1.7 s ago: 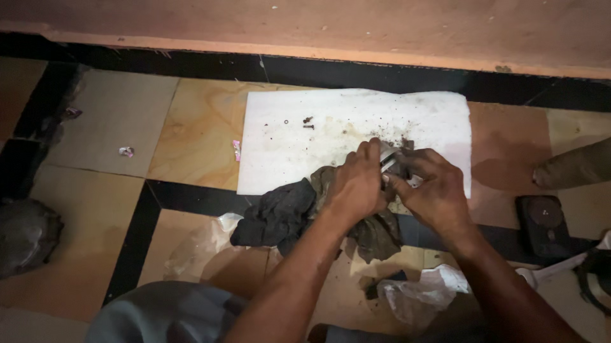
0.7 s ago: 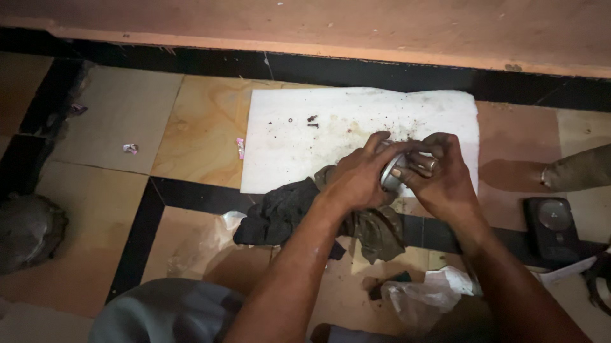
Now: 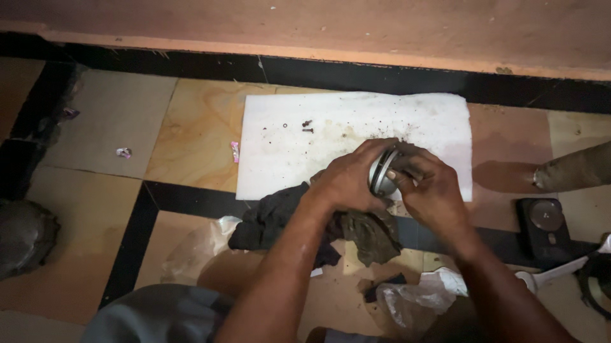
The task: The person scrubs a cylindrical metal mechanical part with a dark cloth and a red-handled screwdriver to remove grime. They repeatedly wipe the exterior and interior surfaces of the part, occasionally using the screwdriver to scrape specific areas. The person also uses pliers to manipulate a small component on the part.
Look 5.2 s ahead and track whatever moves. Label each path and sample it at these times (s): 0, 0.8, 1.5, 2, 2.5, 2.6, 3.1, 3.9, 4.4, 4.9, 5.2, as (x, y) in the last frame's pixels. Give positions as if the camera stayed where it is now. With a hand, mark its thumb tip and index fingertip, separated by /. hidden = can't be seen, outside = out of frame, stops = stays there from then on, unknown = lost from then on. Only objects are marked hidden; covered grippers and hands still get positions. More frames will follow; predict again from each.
left hand: (383, 211)/(398, 145) (390, 207)/(395, 144) (393, 203)/(386, 141) (402, 195)/(385, 134) (403, 196)/(404, 147) (403, 193)/(402, 148) (402, 193)/(392, 153) (399, 193)/(395, 148) (394, 191)/(400, 141) stops
right hand: (389, 173)/(389, 165) (400, 177)/(397, 166) (398, 171)/(392, 160) (402, 173)/(392, 160) (404, 173)/(398, 163) (406, 179)/(398, 165) (403, 180)/(397, 167) (400, 174)/(392, 163) stops

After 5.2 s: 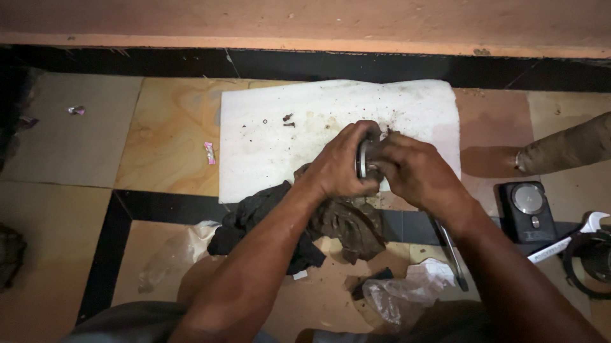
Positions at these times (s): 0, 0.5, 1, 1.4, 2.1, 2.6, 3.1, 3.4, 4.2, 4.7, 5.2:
right hand: (378, 166)/(369, 157) (378, 167)/(372, 159) (379, 167)/(373, 159) (381, 168)/(374, 158) (381, 168)/(371, 157) (382, 171)/(374, 159) (376, 169)/(373, 157) (379, 164)/(373, 158) (378, 169)/(376, 156) (376, 166)/(376, 159) (368, 191)/(380, 130)

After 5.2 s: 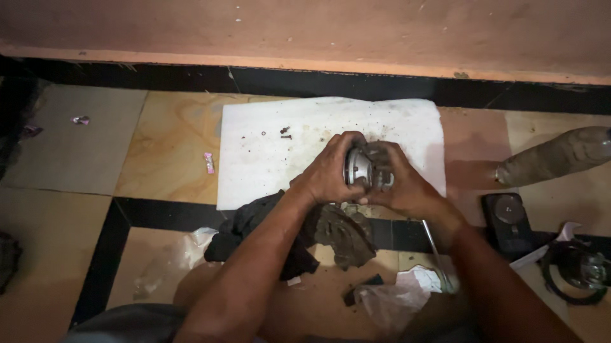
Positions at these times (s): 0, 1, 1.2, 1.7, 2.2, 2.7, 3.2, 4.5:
round silver metal housing: (359, 170) (349, 174) (350, 175) (351, 170) (353, 169) (352, 166) (333, 163) (353, 164)
small dark screw: (286, 137) (286, 137) (286, 137) (286, 137) (286, 137) (286, 137) (283, 124) hidden
left hand: (364, 188)/(362, 138) (356, 192)/(334, 156) (359, 192)/(337, 155) (351, 190)/(332, 148) (353, 189)/(334, 147) (348, 175)/(332, 144) (354, 171)/(329, 143) (350, 154)/(323, 150)
right hand: (362, 201)/(372, 144) (354, 203)/(361, 146) (355, 204)/(357, 148) (350, 194)/(353, 178) (352, 182)/(356, 184) (346, 179)/(351, 175) (286, 118)/(277, 111) (420, 169)/(419, 169)

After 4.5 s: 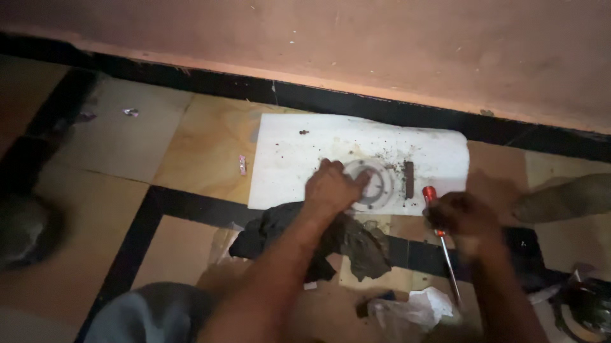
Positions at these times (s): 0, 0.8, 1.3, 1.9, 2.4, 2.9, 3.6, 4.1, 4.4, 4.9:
round silver metal housing: (369, 184) (366, 183) (366, 183) (366, 183) (355, 176) (391, 174) (411, 178) (366, 178) stops
left hand: (369, 173)/(342, 168) (369, 162)/(371, 161) (372, 170)/(374, 166) (372, 168)/(379, 154) (355, 173)/(338, 157) (388, 202)/(394, 147) (404, 206)/(423, 173) (376, 186)/(357, 151) (384, 186)/(369, 158) (380, 188)/(372, 163)
right hand: (434, 195)/(432, 195) (380, 177)/(377, 170) (383, 175)/(377, 170) (394, 168)/(395, 163) (380, 197)/(374, 194) (418, 169)/(407, 162) (438, 158)/(424, 150) (392, 170)/(389, 165) (387, 175)/(384, 172) (386, 180)/(386, 175)

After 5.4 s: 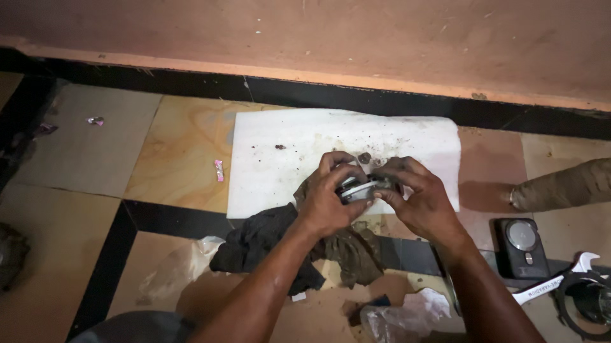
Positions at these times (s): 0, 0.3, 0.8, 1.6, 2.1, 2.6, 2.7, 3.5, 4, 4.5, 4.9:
round silver metal housing: (359, 189) (362, 189) (361, 187) (362, 183) (365, 184) (358, 184) (357, 182) (359, 183) (362, 182) (361, 171) (360, 162)
left hand: (372, 202)/(364, 179) (373, 205)/(364, 177) (369, 203)/(362, 173) (373, 201)/(350, 149) (374, 205)/(350, 160) (367, 203)/(343, 154) (364, 201)/(343, 154) (366, 201)/(346, 152) (366, 202)/(349, 153) (388, 208)/(376, 175) (378, 180)/(353, 155)
right hand: (376, 195)/(373, 172) (376, 195)/(377, 178) (375, 193)/(378, 176) (378, 188)/(380, 182) (380, 181)/(380, 189) (370, 188)/(372, 183) (373, 187)/(373, 181) (371, 187)/(374, 186) (370, 183)/(373, 188) (279, 148)/(267, 129) (350, 137)/(354, 119)

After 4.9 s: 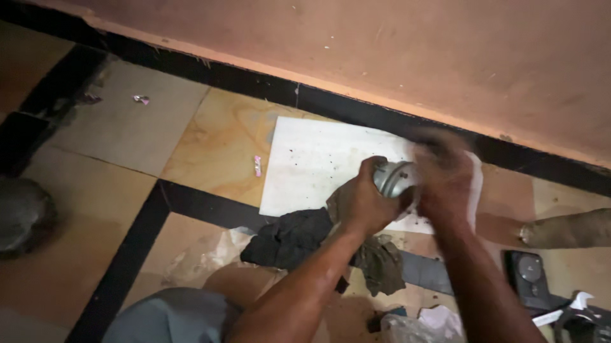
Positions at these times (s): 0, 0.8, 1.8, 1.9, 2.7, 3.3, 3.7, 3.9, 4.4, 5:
round silver metal housing: (394, 180) (397, 200) (392, 192) (394, 194) (399, 200) (392, 195) stops
left hand: (411, 199)/(387, 172) (405, 222)/(393, 170) (398, 215)/(394, 172) (400, 216)/(396, 175) (395, 227)/(401, 182) (394, 216)/(397, 175) (393, 219)/(399, 178) (393, 213)/(399, 178) (392, 220)/(401, 178) (389, 220)/(400, 179)
right hand: (396, 155)/(402, 140) (416, 194)/(417, 189) (408, 202)/(407, 194) (407, 202)/(406, 198) (412, 196)/(404, 207) (403, 201)/(404, 203) (404, 202)/(404, 207) (404, 203)/(404, 200) (406, 200)/(403, 211) (406, 205)/(406, 208)

